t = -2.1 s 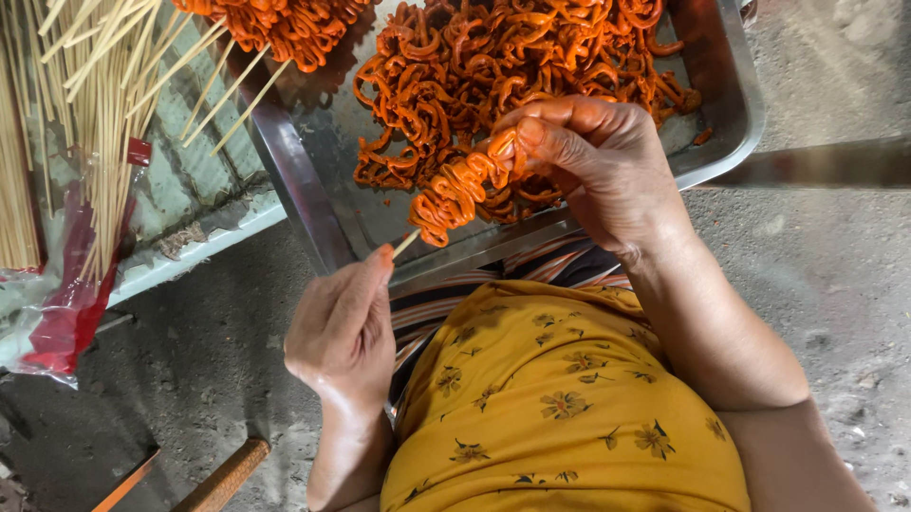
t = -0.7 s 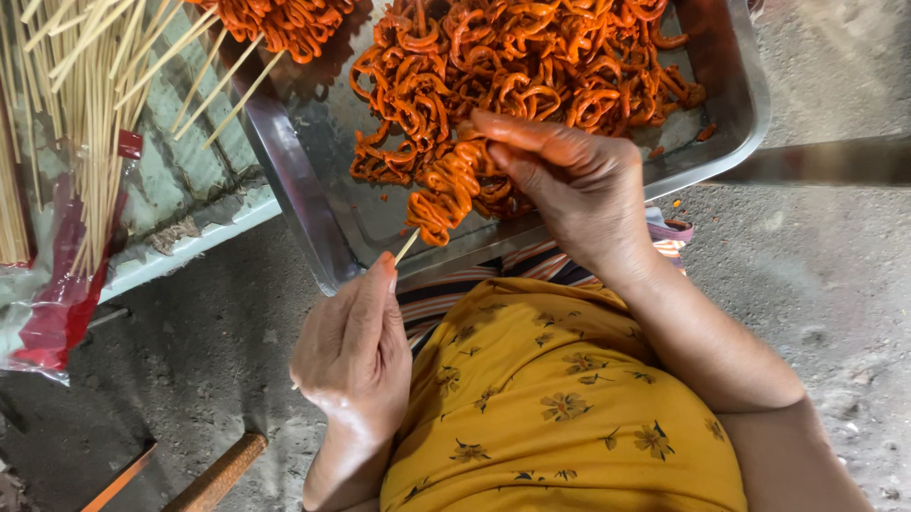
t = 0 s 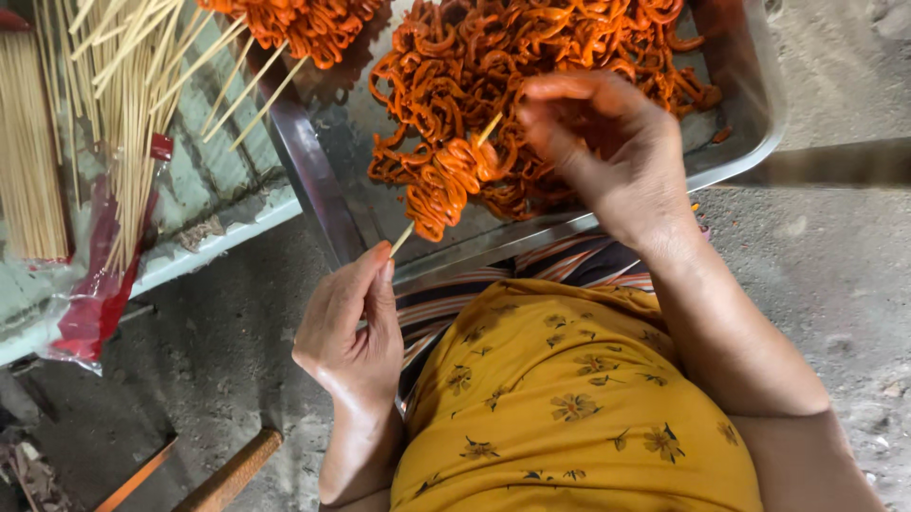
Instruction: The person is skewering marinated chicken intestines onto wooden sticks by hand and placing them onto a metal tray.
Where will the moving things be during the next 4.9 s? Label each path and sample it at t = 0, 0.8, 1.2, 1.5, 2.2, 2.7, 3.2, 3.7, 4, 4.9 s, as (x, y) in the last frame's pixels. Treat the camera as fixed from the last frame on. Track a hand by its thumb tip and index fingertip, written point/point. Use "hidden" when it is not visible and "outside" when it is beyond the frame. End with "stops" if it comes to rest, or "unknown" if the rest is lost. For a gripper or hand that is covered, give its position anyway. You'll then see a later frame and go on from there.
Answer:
wooden skewer threaded with orange chicken intestine: (447, 185) (453, 193) (451, 190) (454, 185) (470, 195) (450, 187) (448, 192) (450, 196) (446, 191) (431, 202)
left hand: (385, 259)/(377, 249) (398, 263)/(385, 252) (398, 269)/(383, 253) (400, 261)/(387, 248) (409, 272)/(399, 257) (395, 265)/(384, 254) (396, 272)/(383, 255) (390, 270)/(381, 255) (389, 270)/(379, 254) (370, 273)/(361, 260)
right hand: (527, 140)/(522, 97) (529, 138)/(521, 112) (523, 138)/(519, 111) (522, 151)/(509, 120) (535, 114)/(510, 103) (537, 135)/(525, 112) (525, 142)/(523, 113) (513, 163)/(497, 140) (510, 160)/(499, 119) (526, 154)/(519, 116)

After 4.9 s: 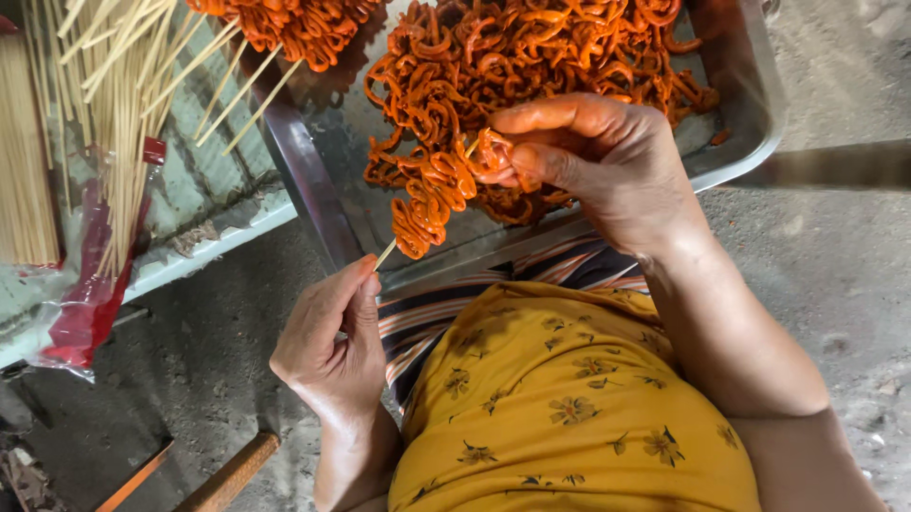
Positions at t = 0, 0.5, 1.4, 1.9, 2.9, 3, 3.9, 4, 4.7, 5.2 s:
wooden skewer threaded with orange chicken intestine: (431, 202) (454, 197) (458, 195) (460, 188) (478, 177) (479, 175) (473, 175) (477, 174) (465, 181) (438, 184)
left hand: (371, 273)/(362, 260) (392, 268)/(382, 253) (399, 273)/(391, 257) (403, 264)/(392, 252) (417, 256)/(407, 245) (420, 256)/(408, 246) (422, 249)/(411, 237) (424, 250)/(412, 237) (415, 254)/(403, 240) (396, 261)/(388, 246)
right hand: (528, 152)/(520, 114) (532, 128)/(520, 104) (507, 162)/(500, 142) (482, 180)/(466, 120) (466, 192)/(456, 140) (463, 191)/(454, 138) (494, 164)/(486, 116) (487, 173)/(477, 122) (517, 136)/(513, 127) (496, 190)/(487, 124)

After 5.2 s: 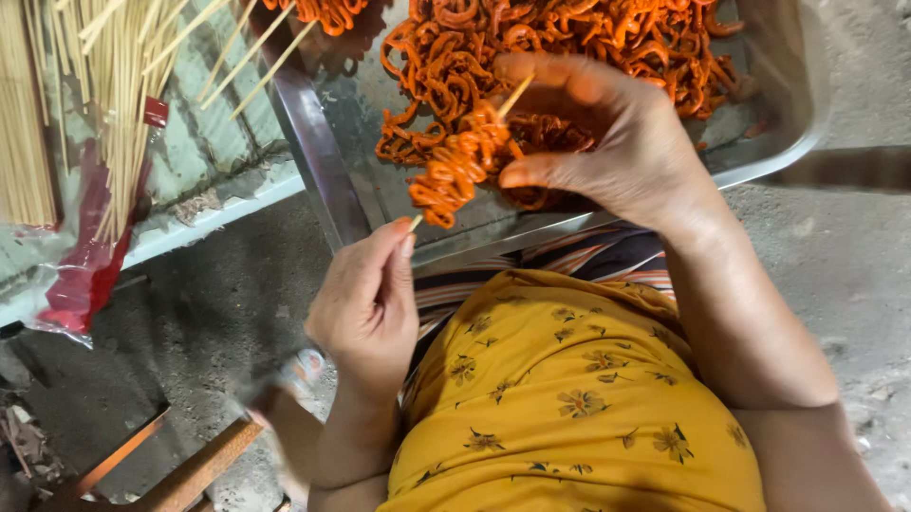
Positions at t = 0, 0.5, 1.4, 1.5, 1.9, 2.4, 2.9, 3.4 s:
wooden skewer threaded with orange chicken intestine: (458, 162) (344, 142) (478, 170) (473, 169) (485, 173) (481, 173) (482, 175) (471, 167)
left hand: (408, 240)/(402, 224) (303, 235)/(291, 223) (414, 236)/(407, 224) (409, 241)/(400, 228) (418, 244)/(408, 234) (420, 246)/(408, 233) (420, 246)/(407, 229) (415, 241)/(401, 229)
right hand: (520, 172)/(515, 100) (535, 150)/(537, 130) (528, 178)/(521, 131) (550, 164)/(552, 134) (593, 117)/(599, 90) (591, 87)/(587, 72) (601, 88)/(593, 77) (588, 96)/(576, 73)

